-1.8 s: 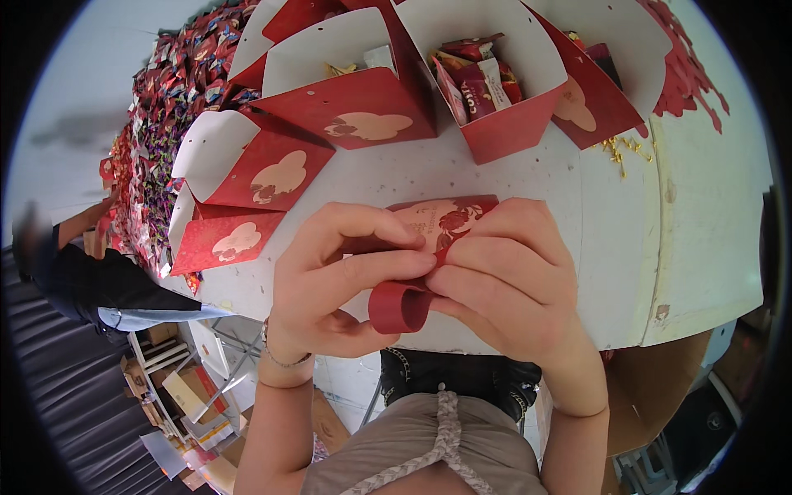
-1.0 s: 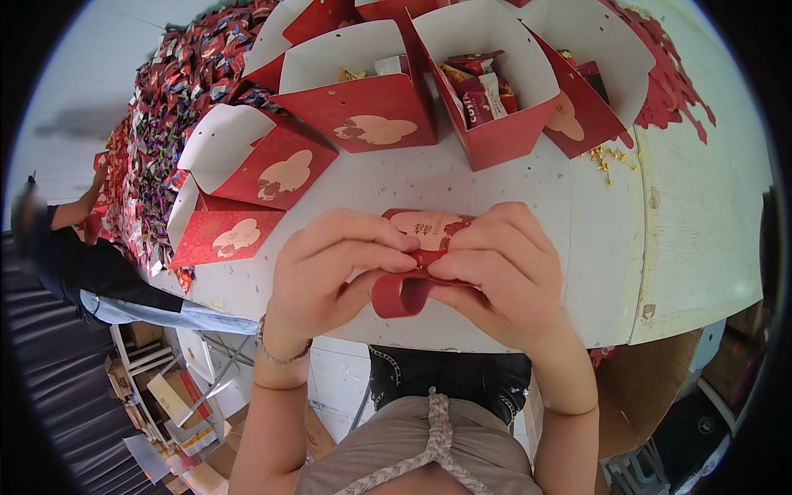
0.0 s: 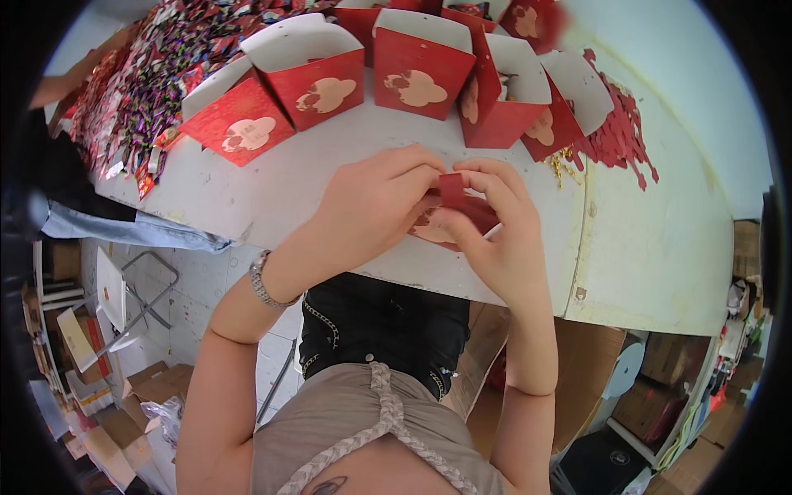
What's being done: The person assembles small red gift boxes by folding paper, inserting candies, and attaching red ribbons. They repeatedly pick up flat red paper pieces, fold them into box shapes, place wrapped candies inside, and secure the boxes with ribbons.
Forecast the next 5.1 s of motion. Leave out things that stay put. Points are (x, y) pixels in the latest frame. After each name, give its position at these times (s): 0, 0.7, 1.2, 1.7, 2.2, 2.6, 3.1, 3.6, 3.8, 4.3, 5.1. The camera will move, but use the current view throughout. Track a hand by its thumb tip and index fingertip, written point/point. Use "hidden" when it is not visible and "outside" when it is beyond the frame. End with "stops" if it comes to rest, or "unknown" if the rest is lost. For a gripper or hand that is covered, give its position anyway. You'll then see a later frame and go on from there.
red gift box: (448, 223) (572, 359) hidden hidden hidden hidden hidden hidden hidden hidden hidden
red gift box: (238, 120) (238, 124) (474, 225) (495, 230) (476, 214) (470, 220) (461, 235) (510, 205) (508, 190) (499, 201) (513, 238)
red ribbon strip: (453, 191) (610, 343) hidden hidden hidden hidden hidden hidden hidden hidden hidden
left hand: (430, 203)/(438, 186) (237, 147)/(209, 144) (471, 295)/(455, 264) (455, 254)/(442, 184) (459, 181)/(449, 153) (476, 182)/(473, 146) (446, 192)/(454, 198) (498, 210)/(512, 181) (510, 213)/(521, 183) (488, 186)/(506, 176) (505, 210)/(505, 201)
right hand: (453, 211)/(466, 198) (581, 353)/(604, 315) (422, 309)/(527, 256) (478, 282)/(543, 247) (511, 208)/(520, 209) (512, 194)/(520, 178) (510, 209)/(505, 206) (522, 230)/(539, 215) (479, 250)/(494, 218) (578, 125)/(583, 124) (600, 177)/(603, 170)

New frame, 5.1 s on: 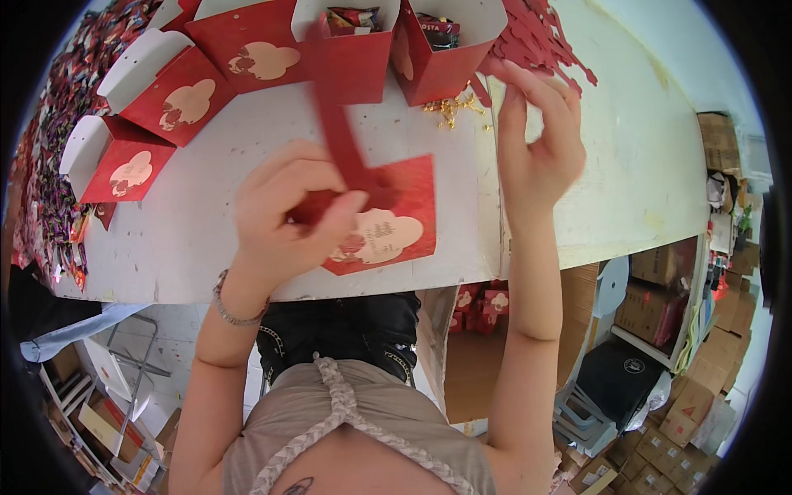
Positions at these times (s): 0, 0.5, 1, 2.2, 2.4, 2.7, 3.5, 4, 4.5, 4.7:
red gift box: (381, 220) (399, 217) (410, 204) (352, 227) (343, 230) (345, 222) (346, 222) (356, 224) (359, 226) (354, 234)
red ribbon strip: (340, 130) (366, 129) (366, 148) (382, 146) (348, 174) (313, 250) (311, 246) (327, 281) (330, 283) (329, 292)
small gold fastener pin: hidden (482, 115) (399, 220) (363, 252) (357, 257) hidden hidden hidden hidden hidden
left hand: (348, 196)/(336, 189) (371, 197)/(363, 193) (377, 209)/(376, 200) (358, 230)/(383, 199) (314, 170)/(375, 127) (327, 220)/(353, 187) (341, 215)/(349, 195) (345, 274)/(376, 225) (343, 278)/(368, 226) (344, 286)/(377, 232)
right hand: (487, 101)/(488, 89) (489, 130)/(496, 123) (399, 242)/(412, 227) (378, 255)/(404, 224) (376, 256)/(403, 228) (372, 262)/(397, 237) (371, 264)/(397, 232) (371, 269)/(394, 242) stops

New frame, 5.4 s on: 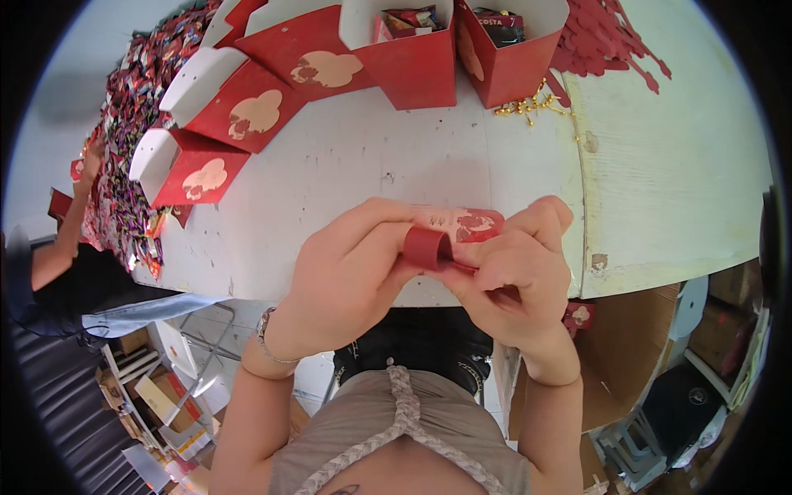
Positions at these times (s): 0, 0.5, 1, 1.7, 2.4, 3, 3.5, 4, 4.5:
red gift box: (455, 238) (485, 243) (591, 395) hidden hidden hidden hidden hidden hidden
red gift box: (188, 168) (188, 168) (194, 172) (367, 256) (371, 236) (381, 227) (377, 229) (384, 255) (389, 272)
red ribbon strip: (427, 249) (499, 211) (609, 339) hidden hidden hidden hidden hidden hidden
left hand: (412, 259)/(422, 240) (445, 265)/(445, 237) (206, 200)/(188, 200) (314, 323)/(305, 242) (313, 283)/(312, 235) (340, 188)/(321, 188) (342, 186)/(349, 164) (351, 200)/(359, 206) (348, 204)/(366, 208)
right hand: (443, 271)/(470, 273) (474, 251)/(470, 238) (651, 344)/(676, 312) (392, 283)/(419, 257) (396, 278)/(431, 246) (407, 200)/(436, 199) (404, 192)/(399, 163) (418, 211)/(403, 201) (440, 224)/(411, 228)

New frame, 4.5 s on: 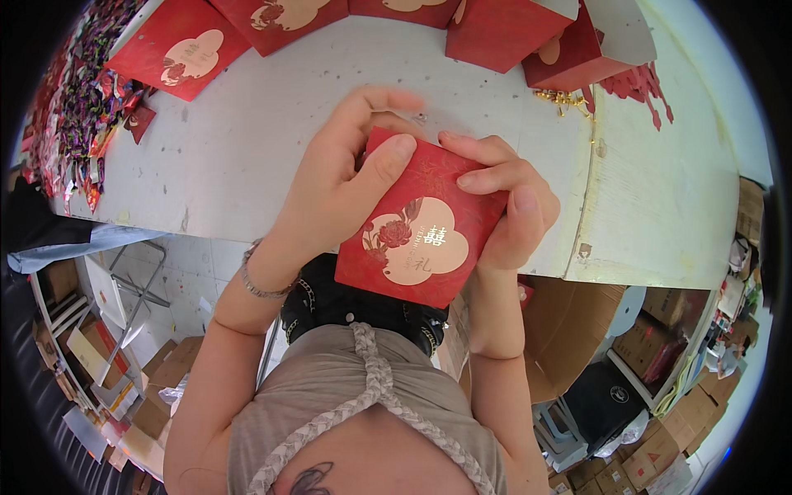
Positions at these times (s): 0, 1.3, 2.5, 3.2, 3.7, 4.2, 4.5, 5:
red gift box: (421, 223) (461, 152) (494, 153) (504, 143) (502, 141) (437, 135) (438, 148) (468, 127)
red ribbon strip: hidden hidden (390, 142) (385, 165) (416, 236) (479, 74) (502, 84) (418, 137)
small gold fastener pin: hidden hidden hidden (478, 176) hidden hidden hidden (446, 153)
left hand: (399, 136)/(413, 146) (436, 130)/(444, 119) (461, 159)/(474, 146) (471, 170)/(466, 152) (463, 176)/(463, 156) (455, 139)/(447, 131) (420, 84)/(492, 72) (421, 115)/(441, 102)
right hand: (512, 184)/(464, 180) (574, 81)/(579, 84) (592, 135)/(597, 122) (489, 215)/(504, 190) (475, 193)/(493, 174) (459, 176)/(494, 150) (450, 184)/(487, 161) (434, 191)/(480, 163)

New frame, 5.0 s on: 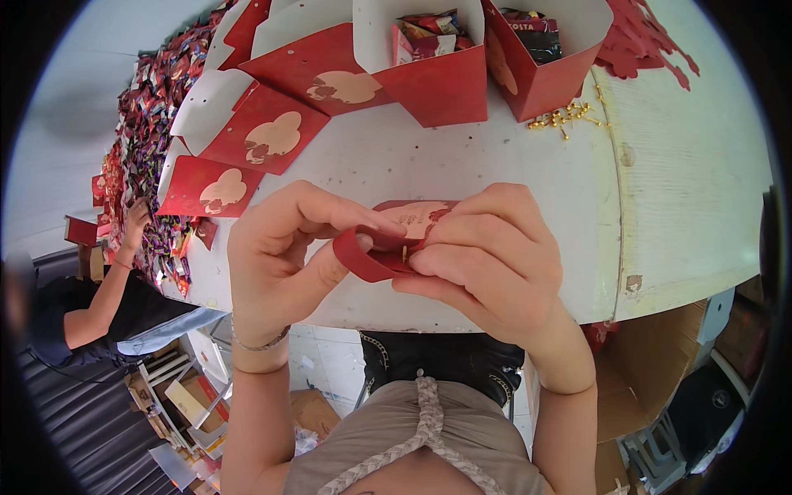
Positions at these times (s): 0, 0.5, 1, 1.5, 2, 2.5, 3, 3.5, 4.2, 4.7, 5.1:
red gift box: (415, 226) (418, 224) (410, 227) (416, 238) (422, 256) (432, 291) (577, 385) hidden hidden hidden hidden
red gift box: (254, 121) (254, 121) (254, 121) (254, 121) (254, 121) (254, 121) (254, 121) (337, 293) (371, 284) (377, 276) (374, 288)
red ribbon strip: (365, 255) (371, 250) (367, 264) (385, 299) (409, 281) (401, 287) (663, 346) hidden hidden hidden hidden
small gold fastener pin: (405, 254) (412, 254) (409, 257) (411, 270) hidden hidden hidden hidden hidden hidden hidden
left hand: (360, 238)/(370, 222) (359, 233)/(368, 215) (384, 254)/(384, 232) (395, 292)/(406, 246) (409, 283)/(398, 266) (392, 280)/(390, 275) (393, 203)/(346, 135) (391, 318)/(337, 308) (352, 246)/(345, 254) (352, 231)/(356, 192) (339, 234)/(351, 195)
right hand: (409, 286)/(431, 258) (411, 287)/(436, 254) (415, 287)/(436, 253) (414, 297)/(426, 274) (429, 297)/(426, 266) (432, 290)/(430, 286) (630, 359)/(645, 341) (431, 322)/(448, 270) (424, 266)/(434, 251) (417, 233)/(424, 208) (417, 240)/(422, 208)

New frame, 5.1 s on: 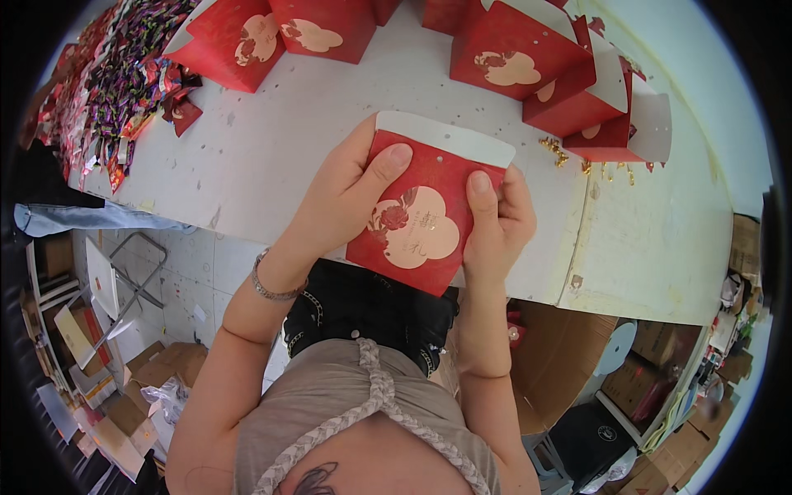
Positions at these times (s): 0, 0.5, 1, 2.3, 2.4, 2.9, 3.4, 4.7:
red gift box: (424, 207) (434, 202) (427, 214) (482, 192) (528, 157) (502, 182) (504, 182) (482, 184)
red ribbon strip: hidden hidden hidden hidden hidden (655, 153) (692, 188) (411, 166)
left hand: (405, 148)/(415, 123) (418, 157)/(433, 145) (420, 154)/(437, 144) (441, 141)/(439, 121) (465, 180)/(465, 137) (444, 153)/(450, 150) (454, 147)/(463, 146) (455, 141)/(455, 116)
right hand: (471, 180)/(477, 158) (457, 184)/(476, 168) (479, 168)/(473, 156) (474, 197)/(494, 168) (478, 194)/(516, 166) (651, 162)/(654, 155) (674, 192)/(669, 190) (525, 190)/(537, 139)

